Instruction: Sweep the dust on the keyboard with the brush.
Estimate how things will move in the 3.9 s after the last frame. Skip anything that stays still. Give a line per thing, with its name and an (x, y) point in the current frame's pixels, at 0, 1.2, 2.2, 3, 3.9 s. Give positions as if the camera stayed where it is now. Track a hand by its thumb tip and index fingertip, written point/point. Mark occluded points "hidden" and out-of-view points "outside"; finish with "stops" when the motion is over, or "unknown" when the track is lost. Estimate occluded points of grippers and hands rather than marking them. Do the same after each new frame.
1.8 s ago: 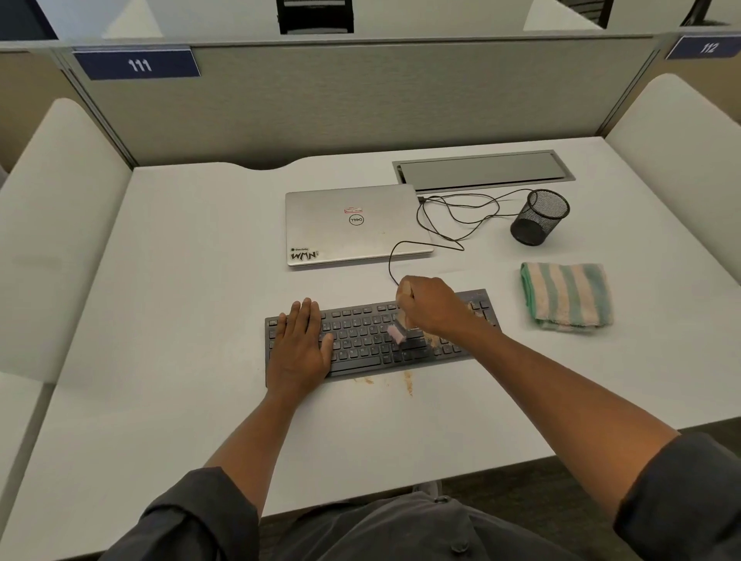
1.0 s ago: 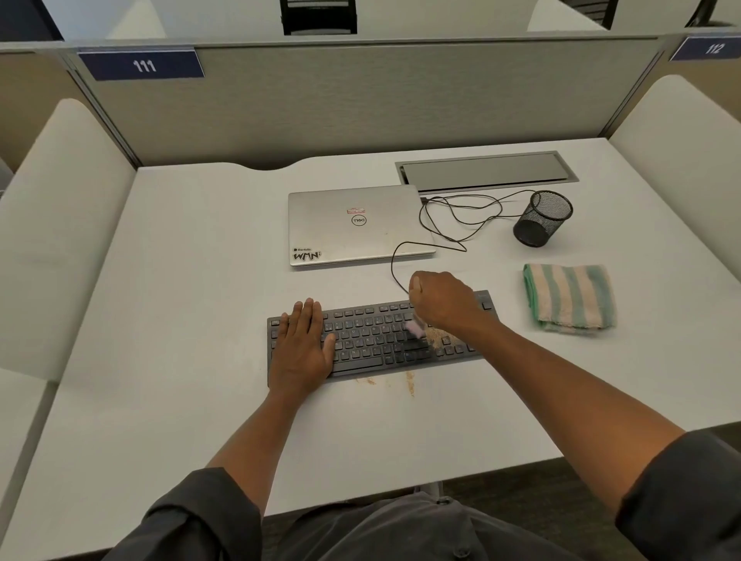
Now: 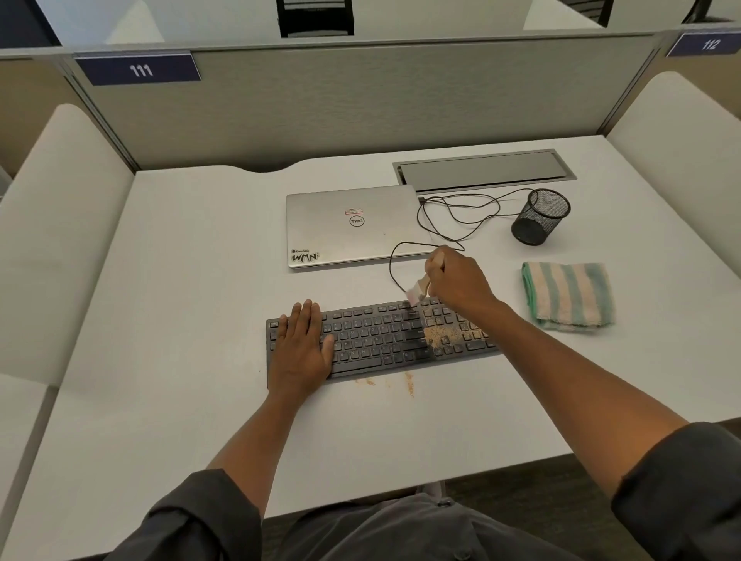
small wooden-handled brush: (419, 290) (402, 316) (404, 326) (390, 328) (397, 325)
right hand: (434, 263)/(428, 270) (414, 287)/(410, 297) (404, 287)/(405, 304) (397, 309)/(391, 318) (393, 299)/(392, 308)

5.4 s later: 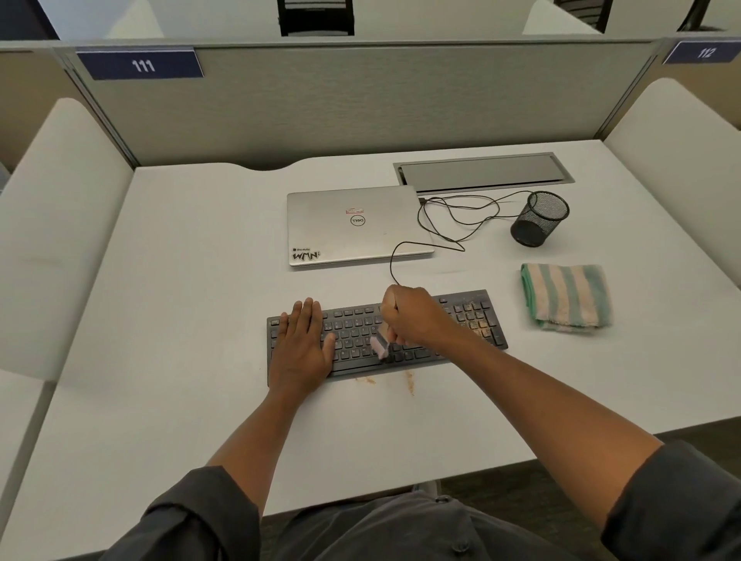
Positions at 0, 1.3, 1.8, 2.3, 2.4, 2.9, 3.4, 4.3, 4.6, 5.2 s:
small wooden-handled brush: (383, 339) (410, 300) (434, 302) (448, 294) (446, 287) (440, 280) (439, 290) (448, 286) (462, 283) (465, 285)
left hand: (329, 334)/(313, 305) (369, 327)/(351, 297) (392, 323)/(373, 294) stops
right hand: (391, 308)/(392, 324) (424, 275)/(422, 291) (442, 277)/(443, 289) (451, 277)/(451, 285) (455, 274)/(453, 282) (448, 272)/(439, 279) (449, 280)/(441, 287) (461, 270)/(452, 279) (471, 266)/(463, 275) (476, 262)/(470, 272)

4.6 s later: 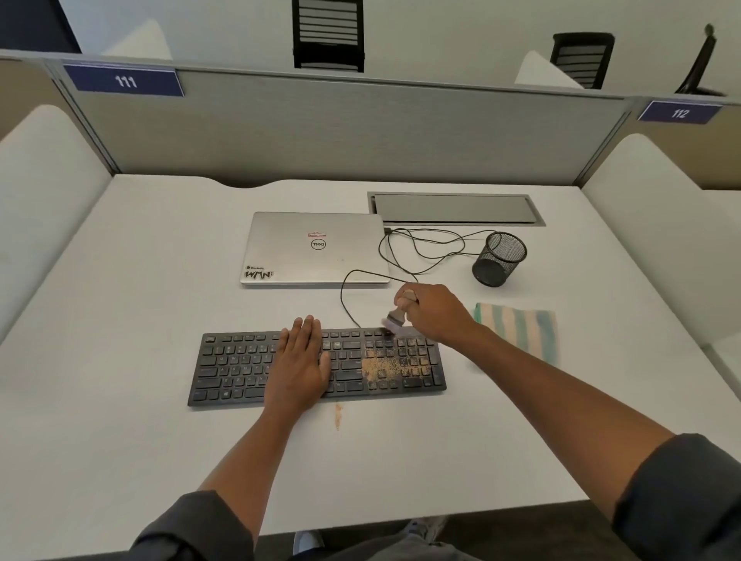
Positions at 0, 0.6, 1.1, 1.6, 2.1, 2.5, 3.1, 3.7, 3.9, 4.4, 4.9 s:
small wooden-handled brush: (397, 317) (402, 319) (394, 325) (373, 332) (364, 333) (368, 349) (371, 363) (365, 373) (368, 375) (368, 351) (360, 343)
right hand: (406, 301)/(399, 310) (414, 297)/(409, 307) (401, 300)/(397, 311) (384, 306)/(383, 318) (374, 308)/(373, 316) (383, 320)/(376, 330) (380, 344)/(379, 350) (374, 349)/(375, 360) (379, 343)/(378, 354) (379, 332)/(372, 338) (366, 324)/(362, 326)

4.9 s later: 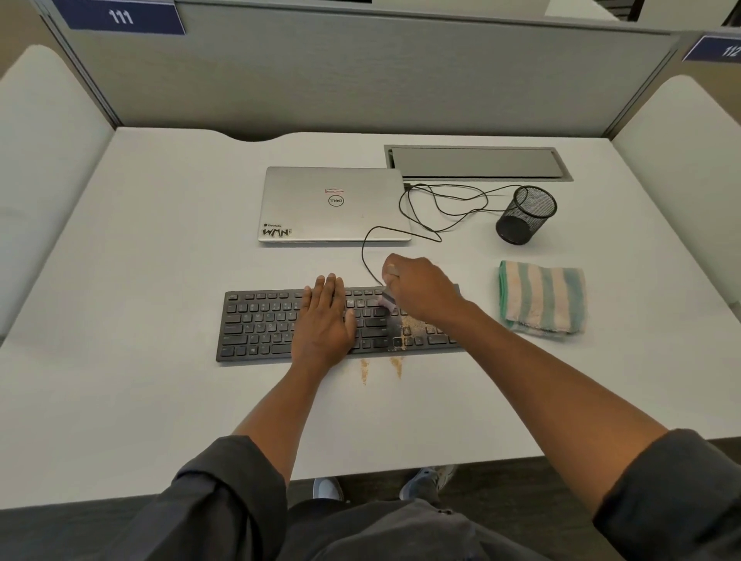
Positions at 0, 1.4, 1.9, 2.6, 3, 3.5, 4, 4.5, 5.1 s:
small wooden-handled brush: (388, 300) (403, 298) (391, 299) (408, 307) (416, 321) (414, 296) (404, 286) (414, 285) (415, 308)
right hand: (394, 280)/(389, 282) (413, 289)/(396, 295) (405, 276)/(402, 283) (427, 279)/(422, 289) (427, 294)/(430, 301) (422, 282)/(421, 291) (421, 260)/(416, 272) (432, 263)/(427, 267) (415, 288)/(412, 295)

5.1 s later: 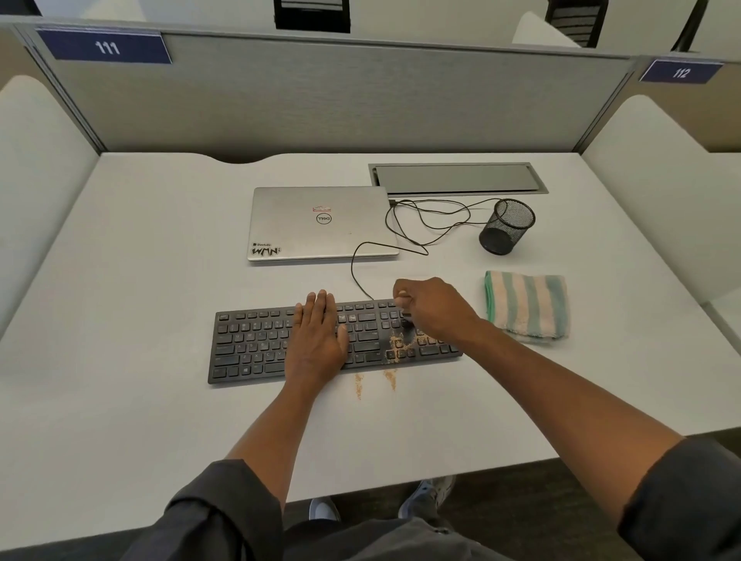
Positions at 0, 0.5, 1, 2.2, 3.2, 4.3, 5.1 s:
small wooden-handled brush: (406, 319) (402, 314) (391, 321) (395, 335) (390, 345) (396, 339) (395, 347)
right hand: (406, 300)/(403, 307) (401, 296)/(396, 303) (406, 297)/(403, 300) (412, 322)/(397, 329) (401, 309)/(399, 320) stops

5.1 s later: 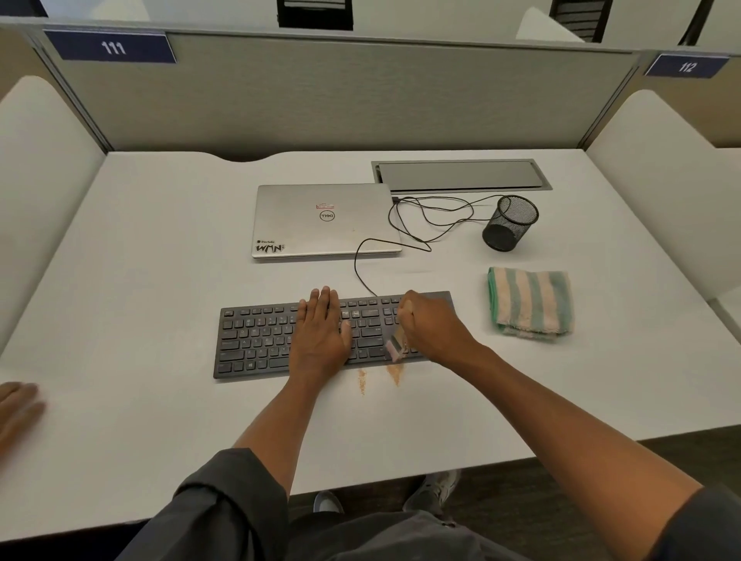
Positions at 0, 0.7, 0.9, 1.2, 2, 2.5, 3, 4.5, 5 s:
small wooden-handled brush: (398, 342) (400, 342) (395, 331) (403, 339) (402, 333) (406, 345) (405, 349) (406, 323) (403, 318)
right hand: (409, 307)/(406, 318) (408, 302)/(407, 313) (407, 296)/(404, 307) (413, 310)/(409, 312) (418, 302)/(415, 310) (417, 309)/(416, 323) (420, 306)/(416, 319) (416, 295)/(409, 299) (421, 291)/(410, 298)

